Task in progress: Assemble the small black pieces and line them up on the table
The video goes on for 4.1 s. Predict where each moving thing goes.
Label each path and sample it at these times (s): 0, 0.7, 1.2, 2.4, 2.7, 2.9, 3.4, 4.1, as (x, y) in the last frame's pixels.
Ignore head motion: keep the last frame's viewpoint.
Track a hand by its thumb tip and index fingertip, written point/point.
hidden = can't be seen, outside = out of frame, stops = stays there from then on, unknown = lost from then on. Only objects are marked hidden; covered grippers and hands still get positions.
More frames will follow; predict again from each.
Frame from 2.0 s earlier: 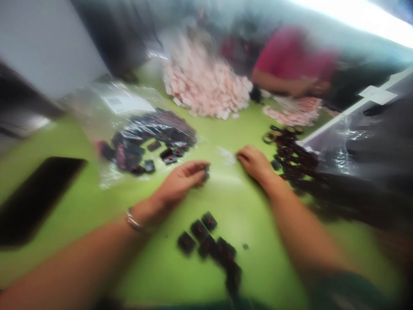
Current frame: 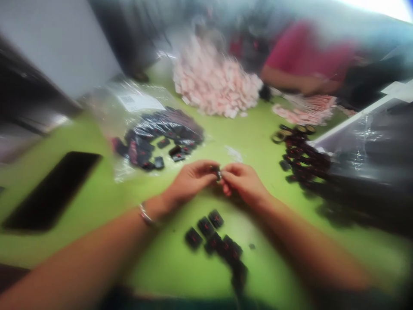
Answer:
small black square plastic piece: (218, 173) (218, 173) (219, 175) (219, 177) (221, 180) (218, 179) (213, 207) (213, 207)
small black square plastic piece: (178, 156) (178, 156) (178, 156) (178, 156) (178, 156) (178, 156) (187, 157) (205, 167)
left hand: (220, 177)/(219, 166) (221, 177)/(220, 169) (219, 180)/(223, 172) (218, 178)/(220, 171) (218, 181)/(223, 173) (219, 184)/(218, 175) (185, 159)/(184, 162) (202, 170)/(207, 166)
right hand: (219, 173)/(224, 178) (219, 173)/(223, 178) (222, 179)/(225, 180) (220, 177)/(223, 178) (223, 178)/(225, 182) (217, 174)/(223, 185) (248, 155)/(244, 156) (255, 158)/(251, 159)

